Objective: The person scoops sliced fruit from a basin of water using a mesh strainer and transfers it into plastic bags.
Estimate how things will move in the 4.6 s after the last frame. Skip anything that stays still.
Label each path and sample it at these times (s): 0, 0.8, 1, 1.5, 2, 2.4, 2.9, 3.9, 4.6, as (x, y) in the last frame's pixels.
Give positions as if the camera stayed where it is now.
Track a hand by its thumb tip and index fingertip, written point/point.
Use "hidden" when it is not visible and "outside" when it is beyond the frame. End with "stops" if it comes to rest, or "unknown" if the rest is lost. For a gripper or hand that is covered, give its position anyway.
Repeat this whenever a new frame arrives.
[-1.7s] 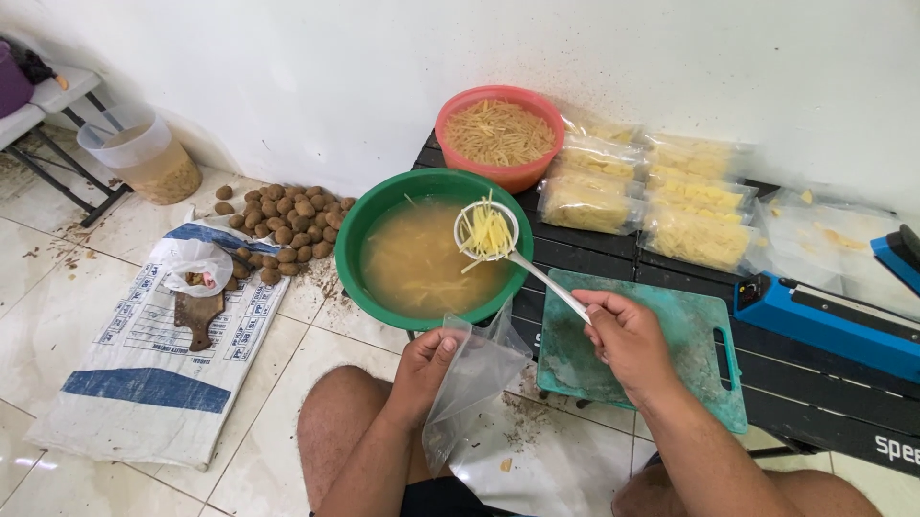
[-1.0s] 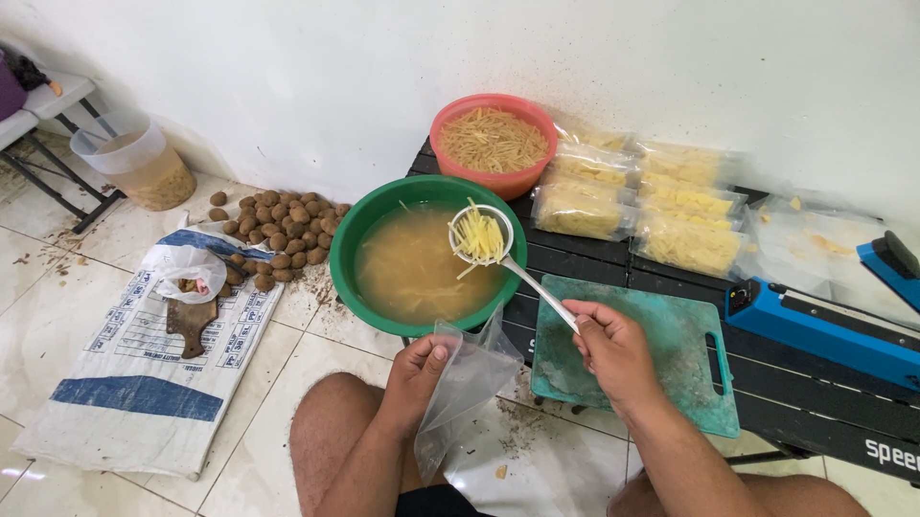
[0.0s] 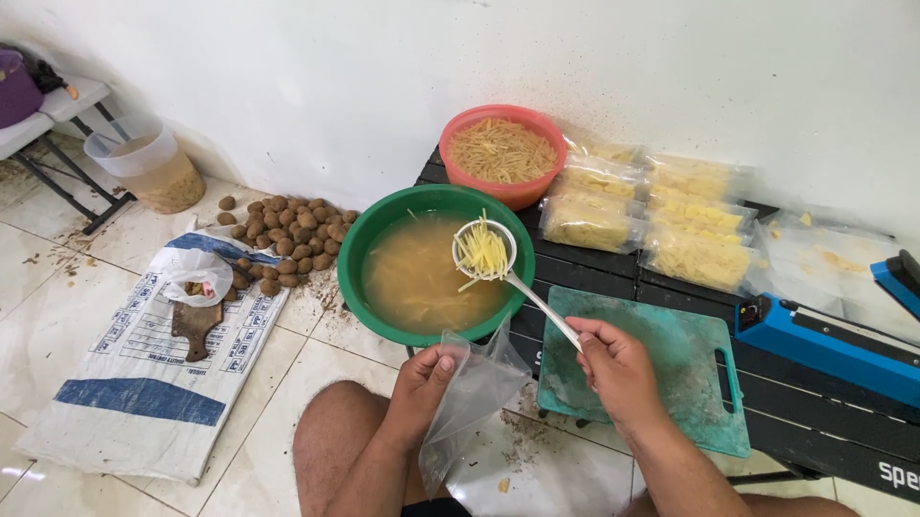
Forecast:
metal mesh strainer: (505, 270) (496, 273) (500, 269) (498, 272) (499, 276) (496, 278) (500, 276) (493, 283) (488, 286)

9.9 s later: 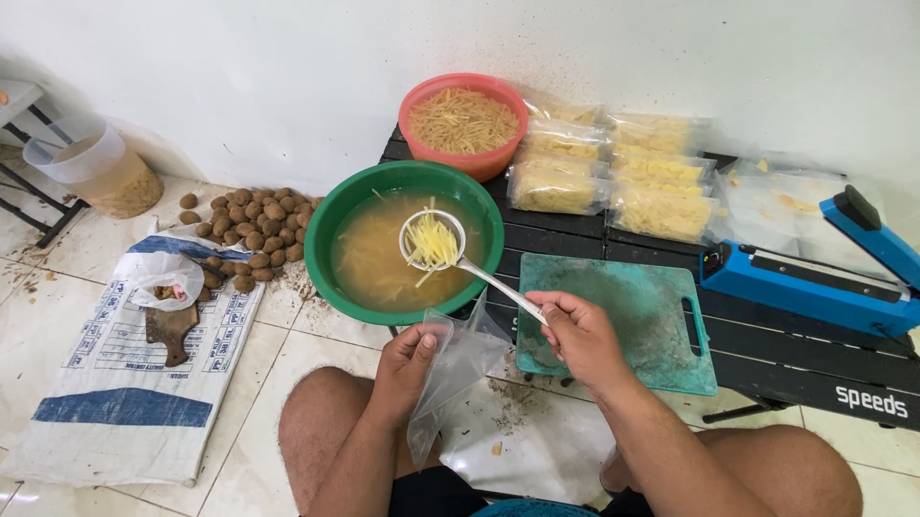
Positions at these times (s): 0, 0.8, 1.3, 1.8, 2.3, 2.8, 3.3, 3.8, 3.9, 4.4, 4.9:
metal mesh strainer: (456, 258) (465, 251) (460, 257) (462, 254) (469, 250) (475, 246) (466, 253) stops

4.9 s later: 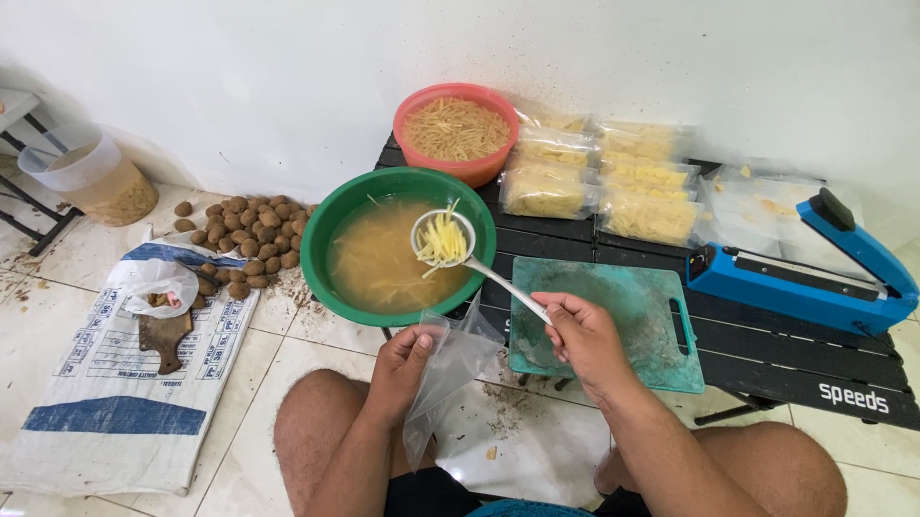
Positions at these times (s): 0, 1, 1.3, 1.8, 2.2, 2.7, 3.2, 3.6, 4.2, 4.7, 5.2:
metal mesh strainer: (464, 257) (466, 254) (458, 257) (466, 251) (462, 253) (465, 254) (458, 260) (463, 258) (471, 275) (481, 299) (486, 342)
clear plastic bag: (451, 368) (449, 367) (451, 365) (452, 367) (450, 367) (450, 368) (452, 369) (442, 371) (437, 386) (442, 401) (450, 411)
left hand: (424, 336)/(443, 335) (432, 339)/(447, 337) (431, 338)/(447, 336) (430, 339)/(447, 338) (430, 339)/(446, 337) (430, 340)/(447, 339) (431, 340)/(447, 338) (412, 333)/(437, 334) (403, 326)/(433, 327) (421, 344)/(433, 335) (402, 345)/(435, 345)
right hand: (553, 309)/(535, 298) (552, 306)/(531, 296) (548, 306)/(527, 297) (550, 304)/(530, 295) (549, 305)/(528, 296) (550, 304)/(529, 296) (551, 305)/(531, 297) (571, 303)/(551, 292) (611, 306)/(582, 295) (631, 312)/(600, 307) (624, 316)/(596, 323)

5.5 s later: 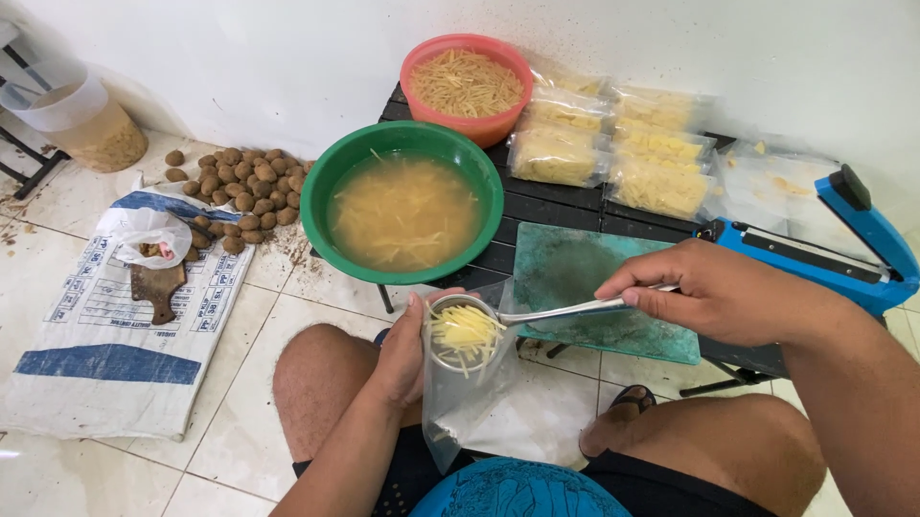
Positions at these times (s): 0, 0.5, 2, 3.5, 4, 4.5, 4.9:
metal mesh strainer: (497, 322) (604, 237) (592, 228) (483, 112) (433, 155) (452, 146) (421, 158)
clear plastic bag: (463, 373) (555, 260) (566, 220) (559, 222) (556, 229) (544, 221) (550, 222)
left hand: (412, 292)/(461, 291) (539, 170)/(582, 175) (521, 241)/(530, 231) (508, 248)/(517, 239) (506, 256)/(511, 258) (488, 246)/(499, 249) (495, 255)/(503, 254)
right hand: (630, 299)/(603, 308) (819, 265)/(776, 253) (777, 300)/(741, 261) (613, 147)/(596, 146) (523, 149)/(501, 157) (558, 146)/(538, 146) (512, 165)/(491, 159)

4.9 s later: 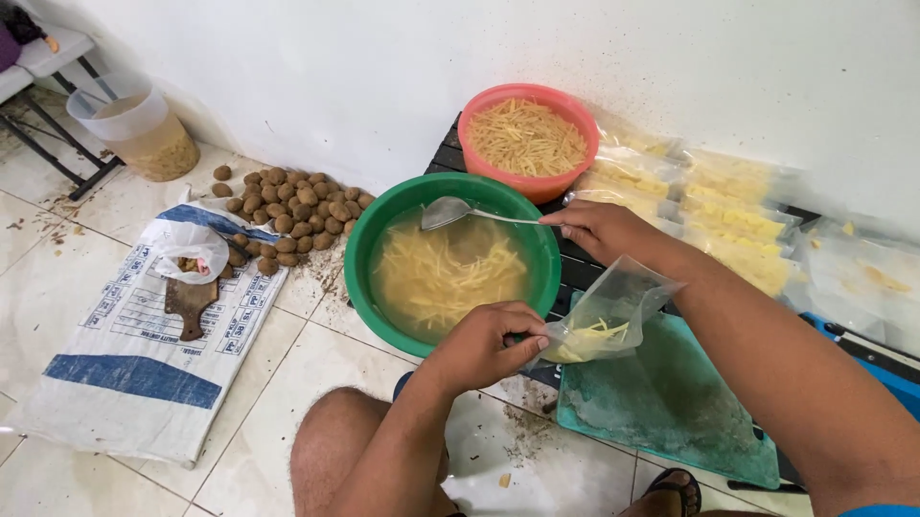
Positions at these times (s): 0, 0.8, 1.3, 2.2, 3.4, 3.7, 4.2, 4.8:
metal mesh strainer: (466, 211) (506, 216) (498, 291) (517, 277) (515, 262) (519, 258) (527, 255) (517, 265)
clear plastic bag: (608, 314) (600, 334) (603, 344) (602, 345) (600, 350) stops
left hand: (541, 342)/(549, 342) (533, 362)/(535, 357) (533, 372)/(539, 369) stops
right hand: (565, 231)/(542, 220) (605, 258)/(581, 239) (603, 287)/(577, 287) (623, 279)/(604, 279) (624, 288)/(602, 284) (622, 290)/(601, 286) (631, 290)/(609, 285) (624, 300)/(603, 295)

